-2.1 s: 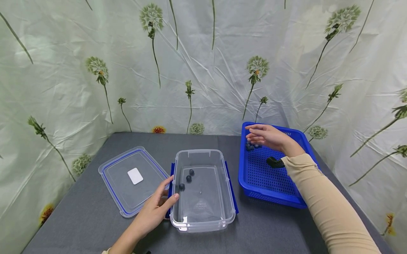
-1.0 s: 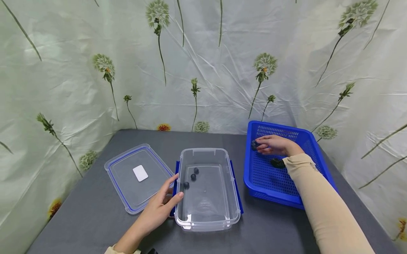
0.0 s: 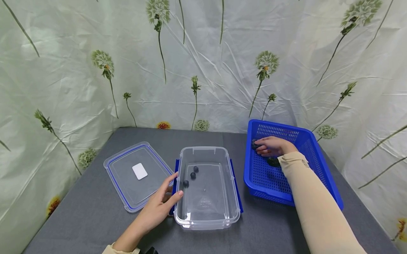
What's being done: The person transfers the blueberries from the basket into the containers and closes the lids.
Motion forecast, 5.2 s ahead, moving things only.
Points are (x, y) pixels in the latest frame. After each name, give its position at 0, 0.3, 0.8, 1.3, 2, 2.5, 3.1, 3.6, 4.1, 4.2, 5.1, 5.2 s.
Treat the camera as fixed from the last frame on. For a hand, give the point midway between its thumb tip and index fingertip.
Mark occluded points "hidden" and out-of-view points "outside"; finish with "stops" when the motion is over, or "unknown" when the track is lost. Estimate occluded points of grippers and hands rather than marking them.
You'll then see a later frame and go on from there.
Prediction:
blueberry: hidden hidden hidden (255, 143) (259, 141) (259, 140) (254, 139) (241, 141) (229, 147) (226, 148) (207, 159) (204, 160)
right hand: (255, 144) (253, 145) (252, 146) (255, 145) (258, 139) (260, 138) (254, 137) (241, 140) (229, 145) (225, 146) (205, 159) (202, 160)

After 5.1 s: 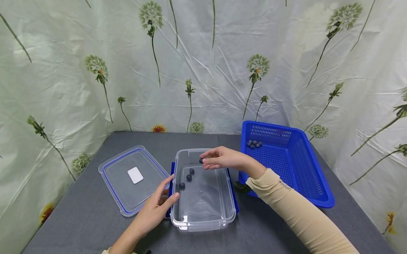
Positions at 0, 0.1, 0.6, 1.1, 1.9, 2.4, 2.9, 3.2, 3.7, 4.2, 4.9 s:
blueberry: (202, 160) (199, 162) (194, 175) stops
right hand: (200, 160) (197, 162) (193, 165) (198, 159) (216, 147) (229, 139) (238, 136) (243, 134) (252, 133) (257, 137) (255, 143)

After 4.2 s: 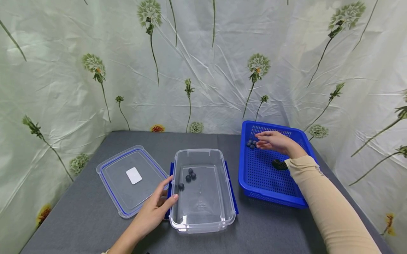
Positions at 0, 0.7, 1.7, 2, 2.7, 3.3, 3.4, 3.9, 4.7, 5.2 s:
blueberry: (252, 146) (252, 146) hidden hidden (248, 149) (249, 145) (250, 145) (250, 144) (245, 144) (232, 147)
right hand: (257, 137) (254, 144) (250, 146) (247, 147) (247, 147) (249, 146) (250, 145) (251, 144) (245, 143) (233, 148)

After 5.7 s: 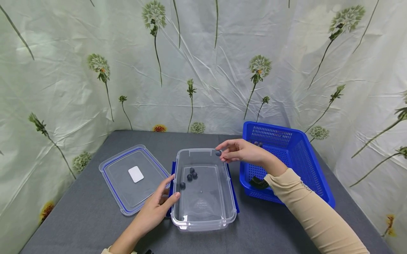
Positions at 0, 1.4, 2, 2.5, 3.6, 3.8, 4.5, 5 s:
blueberry: (218, 153) (192, 182) stops
right hand: (218, 154) (193, 170) (198, 164) (211, 152) (246, 135) (251, 135) (258, 142) (259, 145)

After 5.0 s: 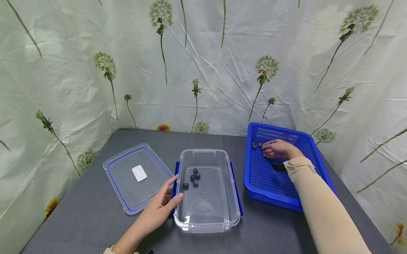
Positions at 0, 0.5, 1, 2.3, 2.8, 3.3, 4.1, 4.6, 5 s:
right hand: (264, 147) (262, 148) (259, 148) (259, 147) (260, 147) (263, 142) (263, 137) (261, 138) (259, 140)

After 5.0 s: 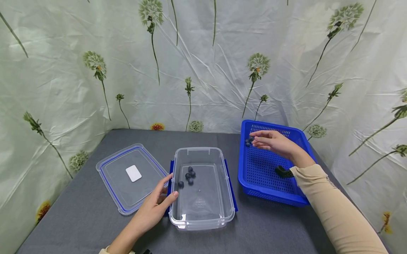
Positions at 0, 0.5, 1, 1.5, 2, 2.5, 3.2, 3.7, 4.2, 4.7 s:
blueberry: (251, 139) (244, 142) (236, 146) (224, 150) (214, 154) (206, 157) (217, 184) stops
right hand: (252, 137) (246, 141) (238, 145) (226, 149) (214, 152) (207, 156) (196, 161) (198, 162) (203, 157) (215, 149)

